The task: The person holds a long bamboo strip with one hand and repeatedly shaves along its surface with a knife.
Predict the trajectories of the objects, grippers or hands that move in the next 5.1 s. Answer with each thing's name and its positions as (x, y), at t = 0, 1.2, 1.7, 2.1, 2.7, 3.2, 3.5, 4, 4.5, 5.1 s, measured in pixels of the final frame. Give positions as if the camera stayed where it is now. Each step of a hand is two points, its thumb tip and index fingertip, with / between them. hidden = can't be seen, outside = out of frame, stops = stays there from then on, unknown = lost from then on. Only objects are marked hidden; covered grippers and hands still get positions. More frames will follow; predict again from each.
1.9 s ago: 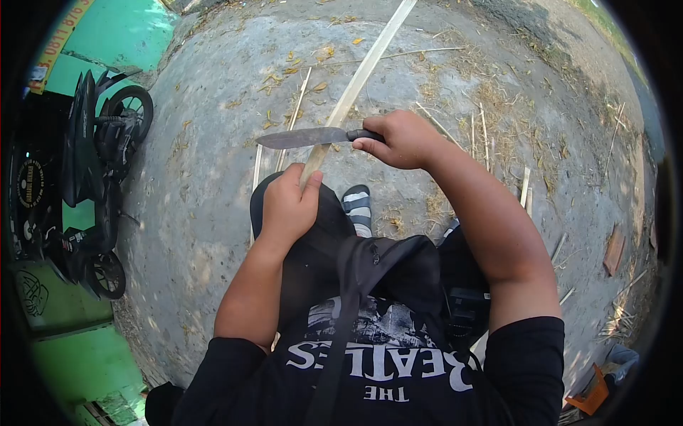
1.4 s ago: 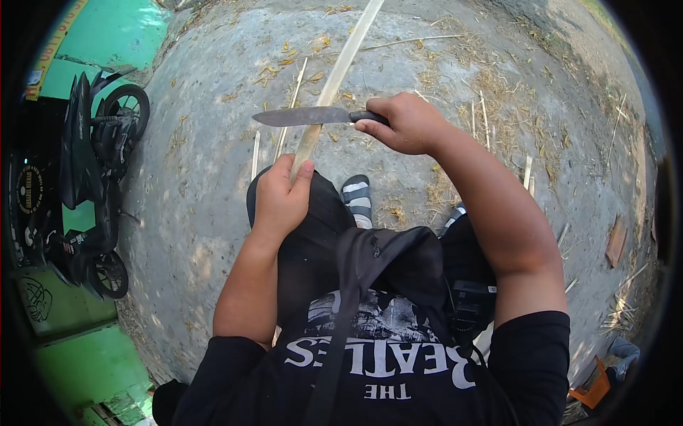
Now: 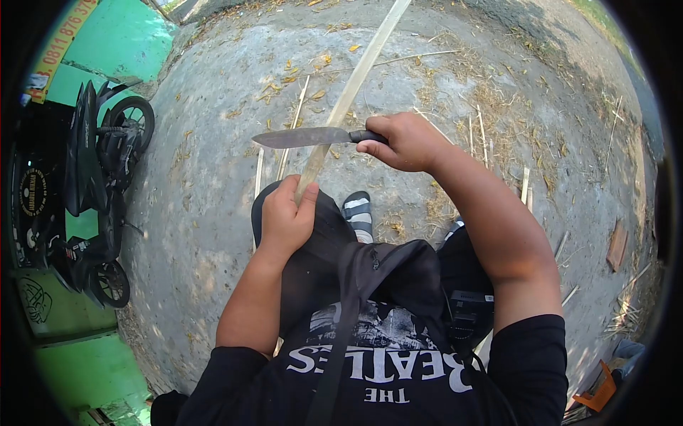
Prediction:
large knife with black handle: (320, 136) (323, 133) (328, 131) (347, 113) (330, 140) (332, 127) (309, 166) (314, 154) (325, 136) (372, 61)
long bamboo strip: (340, 111) (338, 110) (338, 110) (337, 111) (342, 109) (322, 108) (311, 126) (318, 129) (329, 125) (335, 116)
left hand: (316, 185)/(306, 183) (314, 181)/(306, 182) (314, 181)/(305, 183) (314, 183)/(304, 186) (314, 185)/(307, 183) (268, 247)/(266, 251) (267, 277)/(267, 279) (263, 285)/(261, 287) (265, 286)/(260, 287) (258, 276)/(254, 278)
right hand: (360, 150)/(378, 140) (359, 150)/(380, 141) (361, 142)/(383, 137) (377, 129)/(397, 129) (367, 147)/(387, 140) (372, 136)/(394, 126) (353, 171)/(376, 152) (358, 162)/(380, 146) (368, 147)/(389, 132) (387, 108)/(407, 110)

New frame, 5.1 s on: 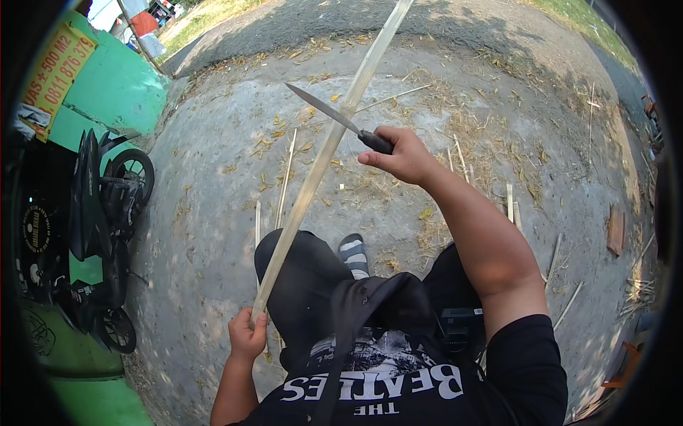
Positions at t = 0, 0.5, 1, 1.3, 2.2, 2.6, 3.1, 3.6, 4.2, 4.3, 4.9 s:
large knife with black handle: (341, 118) (407, 74) (403, 74) (388, 78) (327, 169) (315, 213) (322, 206) (322, 191) (313, 217) (309, 213) (307, 206)
long bamboo strip: (319, 168) (344, 182) (338, 202) (335, 206) (325, 215) (324, 221) (325, 222) (301, 216) (298, 224) stops
left hand: (263, 314)/(260, 317) (276, 322)/(268, 323) (289, 338)/(280, 337) (291, 346)/(281, 350) (288, 342)/(284, 346) (288, 340)/(284, 344) (289, 339)/(284, 345) (285, 336)/(286, 343) (279, 338)/(281, 346) (275, 337)/(279, 346) (279, 327)/(282, 340)
right hand: (358, 159)/(377, 156) (371, 134)/(395, 136) (363, 146)/(390, 146) (359, 149)/(382, 150) (369, 185)/(375, 178) (362, 204)/(361, 199) (364, 197)/(366, 191) (365, 195)/(365, 189) (346, 214)/(354, 201) (339, 216)/(352, 202) (334, 211)/(351, 202)

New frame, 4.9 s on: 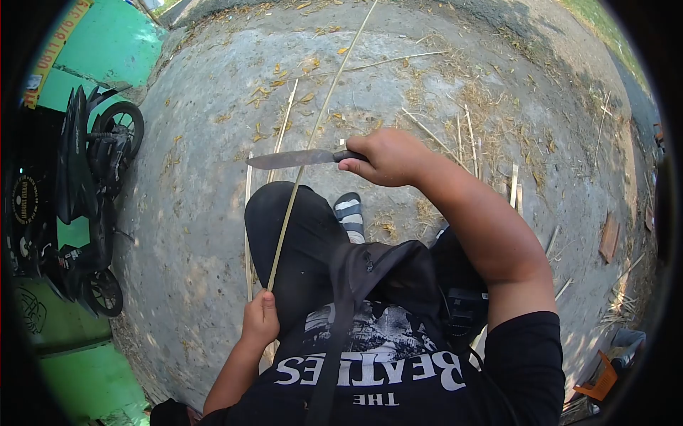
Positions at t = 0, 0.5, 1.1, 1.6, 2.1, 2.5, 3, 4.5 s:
large knife with black handle: (311, 158) (318, 145) (315, 149) (317, 148) (317, 152) (319, 142) (313, 158) (334, 118)
right hand: (342, 166)/(361, 157) (347, 156)/(367, 152) (343, 162)/(361, 155) (347, 158)/(368, 154) (344, 162)/(362, 160) (346, 159)/(366, 156) (343, 167)/(364, 163) (358, 139)/(377, 142)

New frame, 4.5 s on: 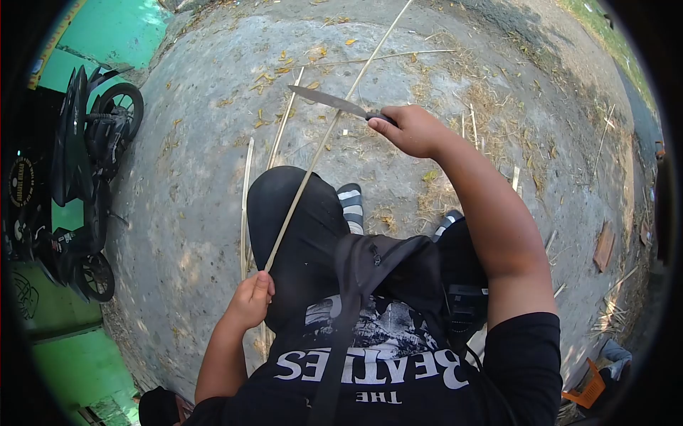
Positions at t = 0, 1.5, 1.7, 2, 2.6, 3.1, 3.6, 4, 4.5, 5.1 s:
large knife with black handle: (345, 105) (340, 117) (345, 102) (352, 102) (343, 120) (373, 91) (339, 119) (328, 138) (343, 116) (347, 105)
long bamboo strip: (309, 171) (309, 168) (309, 166) (312, 169) (313, 163) (316, 168) (319, 154) (315, 153) (316, 158) (315, 164)
right hand: (368, 128)/(386, 133) (368, 130)/(384, 133) (367, 124)/(384, 131) (373, 117)/(386, 124) (373, 127)/(388, 132) (390, 109)/(402, 119) (366, 135)/(381, 140) (359, 151)/(374, 148) (370, 131)/(386, 137) (369, 128)/(385, 135)

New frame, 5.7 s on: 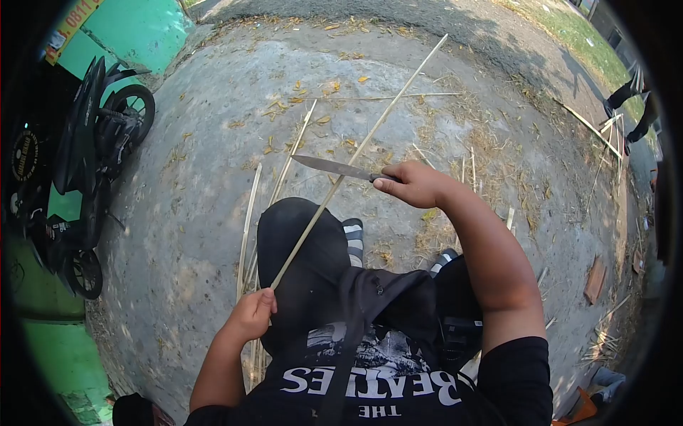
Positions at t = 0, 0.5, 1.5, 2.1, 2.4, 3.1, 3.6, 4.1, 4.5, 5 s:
large knife with black handle: (348, 170) (357, 166) (330, 189) (344, 164) (362, 146) (359, 146) (354, 146) (351, 154) (357, 154) (372, 145)
left hand: (270, 290)/(272, 311) (275, 296)/(262, 306) (273, 287)/(267, 300) (275, 287)/(268, 299) (275, 286)/(269, 299) (271, 285)/(268, 303) (266, 285)/(267, 303) (268, 283)/(268, 301) stops
right hand: (375, 183)/(386, 187) (382, 183)/(398, 184) (363, 193)/(378, 190) (369, 185)/(385, 185) (383, 168)/(397, 174) (380, 166)/(396, 171) (375, 171)/(390, 174) (379, 174)/(396, 175) (381, 172)/(397, 176) (391, 169)/(407, 173)

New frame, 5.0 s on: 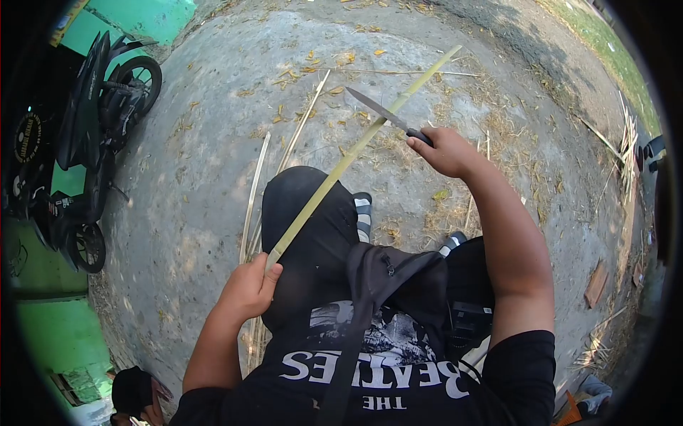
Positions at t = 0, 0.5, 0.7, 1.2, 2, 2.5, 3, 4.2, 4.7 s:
large knife with black handle: (390, 116) (364, 128) (388, 111) (365, 136) (346, 154) (347, 156) (373, 128) (376, 126) (370, 129)
left hand: (278, 264)/(266, 271) (278, 261)/(269, 269) (277, 261)/(268, 271) (269, 276)/(277, 291) (278, 267)/(276, 281) (283, 266)/(272, 276) (283, 264)/(273, 274) stops
right hand: (408, 142)/(424, 148) (390, 154)/(407, 157) (404, 138)/(416, 144) (392, 158)/(409, 159) (381, 173)/(391, 169) (378, 174)/(393, 173) (396, 150)/(411, 155) stops

